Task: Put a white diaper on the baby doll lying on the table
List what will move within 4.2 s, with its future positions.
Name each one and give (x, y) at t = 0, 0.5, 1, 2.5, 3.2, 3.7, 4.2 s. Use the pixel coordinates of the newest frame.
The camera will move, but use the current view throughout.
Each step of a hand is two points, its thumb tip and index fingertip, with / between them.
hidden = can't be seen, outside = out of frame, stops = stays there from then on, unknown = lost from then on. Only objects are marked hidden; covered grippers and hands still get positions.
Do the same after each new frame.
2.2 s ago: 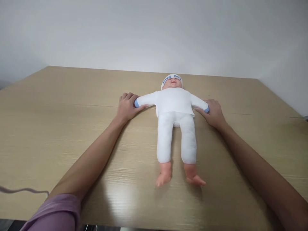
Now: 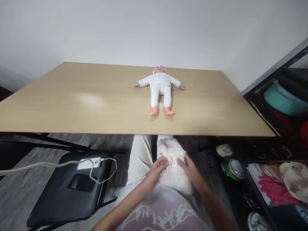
baby doll in white clothes: (161, 84) (161, 84) (161, 84) (160, 84) (159, 74) (158, 72) (158, 81)
white diaper: (173, 164) (164, 149) (163, 144) (159, 127) (159, 117) (159, 107) (158, 96)
left hand: (168, 164)/(167, 163) (163, 155)/(158, 148) (162, 149)/(155, 145) (159, 109)/(167, 110) (167, 79)/(166, 74) (164, 69)/(165, 65) (163, 94)/(165, 88)
right hand: (177, 159)/(176, 156) (166, 146)/(167, 142) (176, 132)/(179, 131) (158, 130)/(154, 120) (153, 108)/(152, 101) unknown

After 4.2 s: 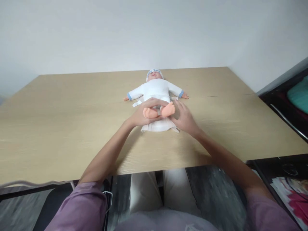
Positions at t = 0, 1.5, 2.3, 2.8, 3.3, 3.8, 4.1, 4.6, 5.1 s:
baby doll in white clothes: (157, 98) (158, 107) stops
white diaper: (160, 121) (159, 115) (156, 109) (157, 113) stops
left hand: (167, 118)/(168, 108) (148, 116)/(148, 116) (149, 98)/(146, 102) (150, 106)/(148, 103) (148, 98)/(150, 95) (171, 109)/(168, 102) (171, 110)/(168, 101) (165, 112)/(168, 100) (151, 106)/(152, 98)
right hand: (168, 115)/(172, 99) (172, 115)/(168, 116) (164, 96)/(167, 102) (165, 101)/(169, 100) (177, 111)/(180, 111) (179, 109)/(183, 114) (174, 103)/(177, 109) (168, 109)/(166, 104) (168, 114)/(164, 104)

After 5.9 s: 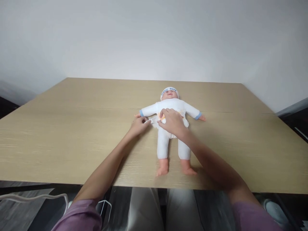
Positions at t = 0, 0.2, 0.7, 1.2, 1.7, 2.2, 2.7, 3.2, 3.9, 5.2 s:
left hand: (151, 121)/(146, 124) (151, 118)/(147, 121) (166, 114)/(164, 118) (162, 113)/(158, 111) (169, 137)/(168, 142) (172, 136)/(166, 136) (169, 134)/(165, 135) (168, 133)/(161, 129) (167, 131)/(165, 131) (155, 112)/(151, 104)
right hand: (160, 120)/(161, 118) (159, 120)/(161, 117) (161, 119)/(160, 109) (165, 114)/(162, 109) (175, 126)/(169, 124) (176, 138)/(177, 137) (173, 142)/(173, 135) (176, 133)/(180, 129) (175, 134)/(178, 136) (185, 112)/(185, 103)

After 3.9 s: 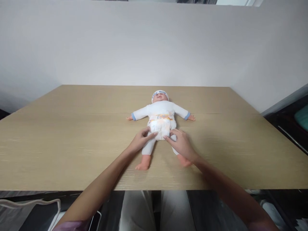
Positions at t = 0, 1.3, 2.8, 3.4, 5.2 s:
baby doll in white clothes: (161, 119) (162, 119) outside outside outside
white diaper: (161, 126) (163, 127) outside outside outside
left hand: (157, 133)/(156, 133) (148, 116)/(144, 108) outside outside outside
right hand: (166, 135)/(169, 138) (176, 115)/(176, 106) outside/(179, 221) outside outside

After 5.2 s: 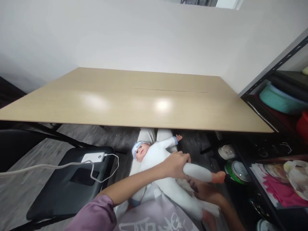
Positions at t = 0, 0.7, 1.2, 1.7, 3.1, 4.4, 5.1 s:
baby doll in white clothes: (165, 171) (160, 176) (161, 180) (161, 180) (162, 178) (165, 123) (162, 98)
white diaper: (189, 188) (166, 141) (169, 142) (169, 141) (167, 138) stops
left hand: (189, 180)/(189, 164) (180, 186)/(182, 172) (180, 197)/(182, 183) (179, 196)/(182, 181) (144, 184)/(144, 177) (148, 114)/(141, 112) (148, 93)/(143, 90)
right hand: (192, 196)/(188, 190) (173, 148)/(175, 149) (176, 147)/(178, 152) (176, 137)/(176, 138) (159, 153)/(156, 148) (182, 114)/(185, 113) (176, 94)/(177, 92)

